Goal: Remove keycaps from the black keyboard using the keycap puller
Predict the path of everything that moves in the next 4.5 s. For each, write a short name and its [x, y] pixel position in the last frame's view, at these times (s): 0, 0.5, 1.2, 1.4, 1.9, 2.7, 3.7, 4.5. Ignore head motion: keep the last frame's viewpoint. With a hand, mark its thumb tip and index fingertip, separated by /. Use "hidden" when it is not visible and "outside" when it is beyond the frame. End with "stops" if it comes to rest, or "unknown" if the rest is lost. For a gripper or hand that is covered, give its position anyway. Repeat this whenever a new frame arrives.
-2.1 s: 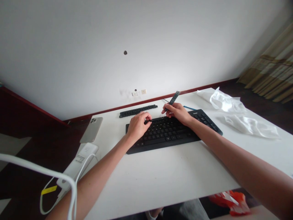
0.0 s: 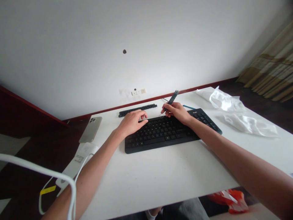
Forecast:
small black keycap: [141, 120] [144, 123] [138, 116] [140, 112] stops
left hand: [148, 121]/[147, 120] [147, 125]/[150, 125] [141, 116]/[141, 117] [144, 114]/[144, 115] [143, 113]/[143, 114] [141, 112]/[140, 112] [175, 142]/[166, 126] [177, 144]/[164, 127]

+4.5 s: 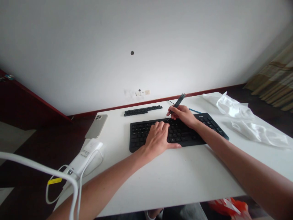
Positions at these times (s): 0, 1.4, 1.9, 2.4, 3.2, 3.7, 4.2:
black keycap puller with wire loop: [178, 103] [177, 107] [177, 109] [178, 110] [182, 119] [166, 116] [183, 114]
right hand: [169, 107]/[169, 113] [168, 117]/[169, 120] [169, 116]/[170, 119] [170, 120]/[170, 122] [174, 132]/[172, 127] [165, 126]/[168, 124] [172, 127]/[172, 125]

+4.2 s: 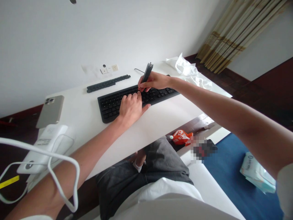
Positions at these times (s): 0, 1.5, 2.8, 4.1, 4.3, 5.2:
black keycap puller with wire loop: [147, 74] [145, 67] [149, 64] stops
small black keycap: hidden hidden [120, 79] [114, 81] [114, 81] [117, 81]
left hand: [149, 105]/[139, 93] [146, 104]/[140, 92] [122, 81]/[124, 79] [117, 83]/[116, 82] [116, 83]/[116, 82] [153, 101]/[144, 91]
right hand: [139, 89]/[139, 88] [135, 70]/[136, 75] [141, 69]/[141, 74] [141, 68]/[140, 74] stops

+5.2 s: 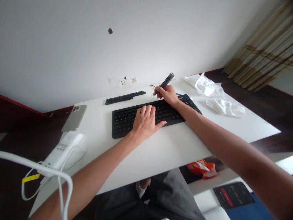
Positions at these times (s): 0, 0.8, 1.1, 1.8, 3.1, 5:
black keycap puller with wire loop: [165, 83] [168, 85] [164, 88] [160, 91] [163, 91] [168, 102]
left hand: [165, 122]/[156, 110] [166, 127]/[156, 111] [166, 126]/[156, 111] [166, 126]/[158, 112] [166, 126]/[157, 110] [163, 107]/[161, 110]
right hand: [155, 86]/[155, 92] [156, 88]/[158, 94] [155, 94]/[157, 100] [153, 100]/[155, 104] [157, 101]/[157, 106] [170, 99]/[166, 120]

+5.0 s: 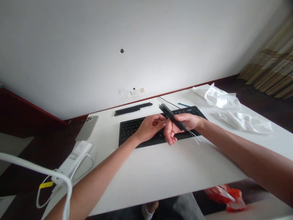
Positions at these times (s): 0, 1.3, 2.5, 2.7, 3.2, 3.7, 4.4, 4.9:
black keycap puller with wire loop: [174, 118] [175, 130] [175, 128] [176, 129] [175, 126] [173, 126] [178, 95] [179, 95]
left hand: [169, 122]/[168, 124] [174, 133]/[171, 132] [172, 134]/[168, 135] [174, 134]/[173, 130] [173, 132]/[171, 131] [173, 132]/[172, 132] [161, 124]/[164, 123] [159, 123]/[162, 123]
right hand: [175, 115]/[173, 137] [182, 127]/[160, 144] [184, 130]/[162, 146] [185, 132]/[161, 146] [183, 127]/[158, 141] [180, 125]/[158, 140] [181, 86]/[172, 94] [178, 89]/[173, 96]

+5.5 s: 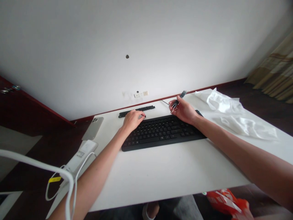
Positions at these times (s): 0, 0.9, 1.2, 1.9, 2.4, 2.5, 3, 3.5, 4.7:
black keycap puller with wire loop: [179, 100] [178, 101] [178, 101] [177, 101] [179, 101] [180, 101] [179, 105] [176, 107] [174, 110]
left hand: [144, 117]/[145, 117] [144, 113]/[145, 113] [144, 113]/[145, 111] [146, 113]/[142, 111] [168, 123]/[164, 121] [175, 132]/[166, 124] [176, 144]/[167, 129] [175, 144]/[166, 128] [162, 125]/[161, 122]
right hand: [177, 95]/[172, 103] [177, 95]/[172, 104] [176, 96]/[171, 104] [176, 96]/[171, 105] [171, 101]/[169, 108] [171, 102]/[169, 107] [170, 104]/[170, 114] [166, 107]/[169, 116] [164, 116]/[167, 121]

